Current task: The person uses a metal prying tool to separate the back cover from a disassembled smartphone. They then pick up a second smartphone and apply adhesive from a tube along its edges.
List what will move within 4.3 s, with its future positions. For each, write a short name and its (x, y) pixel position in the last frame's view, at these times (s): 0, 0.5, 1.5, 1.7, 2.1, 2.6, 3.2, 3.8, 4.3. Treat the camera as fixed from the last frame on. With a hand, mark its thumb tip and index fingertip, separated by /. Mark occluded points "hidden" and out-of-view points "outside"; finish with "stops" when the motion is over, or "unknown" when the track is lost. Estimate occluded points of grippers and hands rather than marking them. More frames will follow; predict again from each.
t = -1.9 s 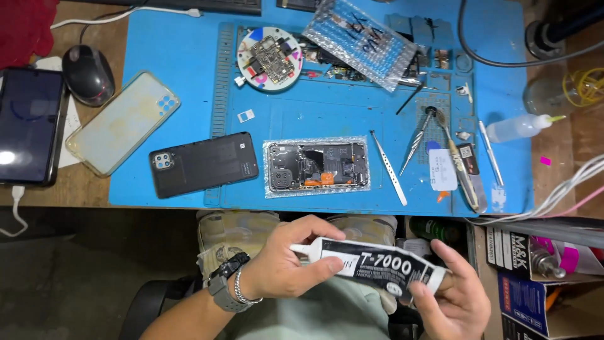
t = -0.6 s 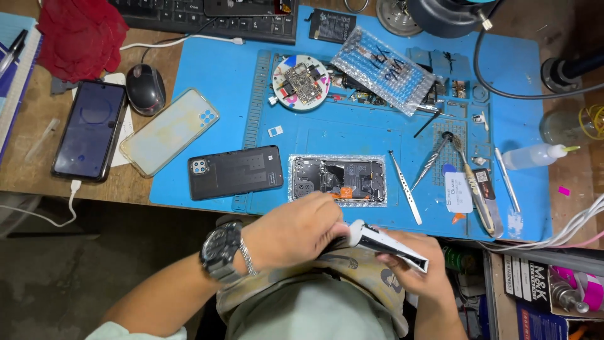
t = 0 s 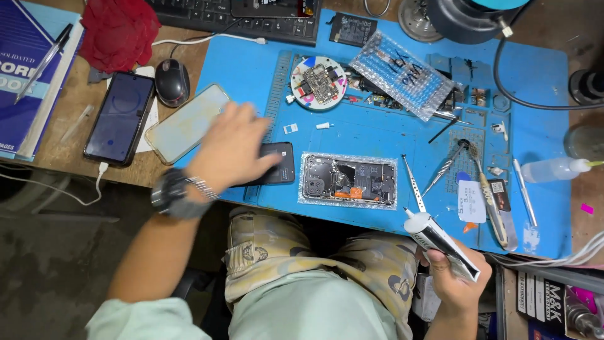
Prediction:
black and white T-7000 adhesive tube: (442, 246) (424, 235) (405, 287) (364, 278) (354, 273) (353, 271) (360, 267) (367, 262) (376, 258)
black phone back cover: (267, 164) (242, 169) (308, 249) (313, 249) (316, 255) (317, 255) (318, 251) stops
left hand: (280, 160)/(265, 131) (216, 181)/(195, 152) (277, 212)/(340, 229) (287, 216)/(350, 230) (293, 224)/(359, 240) (294, 226)/(359, 238) (291, 224)/(354, 232) (286, 228)/(325, 221) (284, 225)/(334, 212)
right hand: (432, 255)/(430, 244) (416, 244)/(414, 231) (397, 292)/(397, 266) (355, 284)/(363, 255) (345, 276)/(352, 253) (346, 274)/(351, 252) (351, 271)/(359, 251) (357, 265)/(367, 253) (366, 261)/(375, 252)

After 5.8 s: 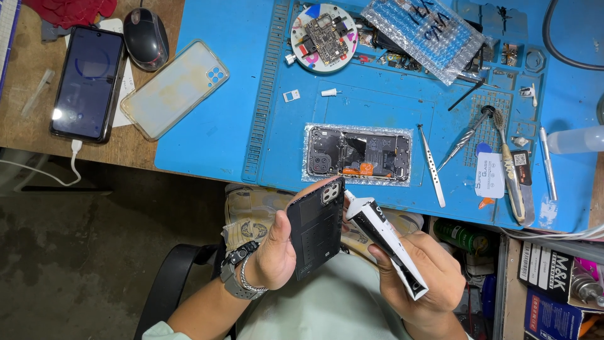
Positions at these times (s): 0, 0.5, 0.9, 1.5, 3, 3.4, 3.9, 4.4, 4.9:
black and white T-7000 adhesive tube: (386, 245) (381, 250) (378, 254) (375, 260) (369, 263) (368, 263) (368, 264) (366, 267) (368, 272)
black phone back cover: (315, 227) (312, 224) (309, 223) (304, 221) (279, 202) (266, 192) (256, 185) (254, 182) (252, 181)
left hand: (281, 212)/(335, 180) (274, 211)/(330, 177) (270, 213)/(327, 176) (262, 213)/(321, 172) (222, 197)/(293, 150) (204, 189)/(296, 150) (188, 183)/(286, 143) (186, 178)/(283, 141) (183, 176)/(280, 141)
right hand: (377, 247)/(387, 233) (372, 252)/(383, 237) (370, 257)/(379, 242) (367, 260)/(375, 248) (361, 265)/(369, 252) (362, 263)/(368, 254) (361, 264)/(369, 251) (359, 268)/(367, 255) (361, 273)/(368, 262)

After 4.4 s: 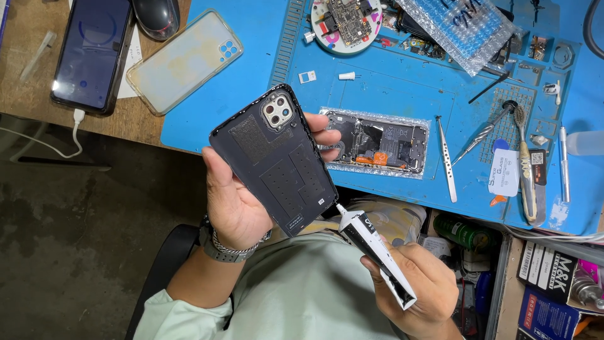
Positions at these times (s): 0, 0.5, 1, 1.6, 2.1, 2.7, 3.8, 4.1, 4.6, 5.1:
black and white T-7000 adhesive tube: (377, 257) (379, 262) (370, 277) (370, 266) (359, 273) (350, 283) (378, 247) (377, 254) (372, 261) (367, 268)
black phone back cover: (275, 161) (273, 160) (270, 160) (270, 161) (273, 159) (275, 155) (349, 214) (348, 212) (345, 205) (341, 194)
left hand: (204, 152)/(307, 119) (201, 149)/(304, 119) (199, 151)/(302, 118) (196, 152)/(301, 119) (198, 149)/(304, 115) (200, 145)/(301, 108) (313, 187)/(375, 173) (312, 188)/(368, 166) (306, 181)/(369, 157) (294, 169)/(371, 153)
right hand: (370, 258)/(379, 245) (372, 263)/(379, 252) (361, 279)/(366, 268) (361, 269)/(369, 252) (353, 275)/(358, 258) (343, 286)/(349, 263) (367, 250)/(375, 238) (366, 256)/(374, 243) (363, 265)/(369, 246) (358, 273)/(364, 254)

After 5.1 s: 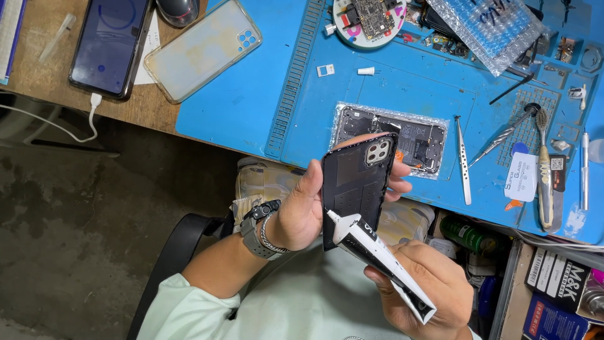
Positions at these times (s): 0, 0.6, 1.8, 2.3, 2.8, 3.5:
black and white T-7000 adhesive tube: (382, 265) (375, 270) (438, 267) (451, 233) (466, 226) (469, 248)
black phone back cover: (358, 190) (345, 172) (262, 116) (285, 104) stops
small white tube cap: (366, 71) (366, 71) (366, 71) (366, 71) (390, 112) (454, 221)
left hand: (315, 162)/(392, 150) (297, 145)/(379, 124) (207, 66)/(275, 61) (276, 60)/(255, 36) (385, 76)/(373, 71) (436, 229)/(428, 216)
right hand: (374, 270)/(379, 251) (366, 274)/(372, 252) (432, 273)/(423, 249) (445, 242)/(439, 215) (464, 240)/(465, 209) (465, 266)/(469, 229)

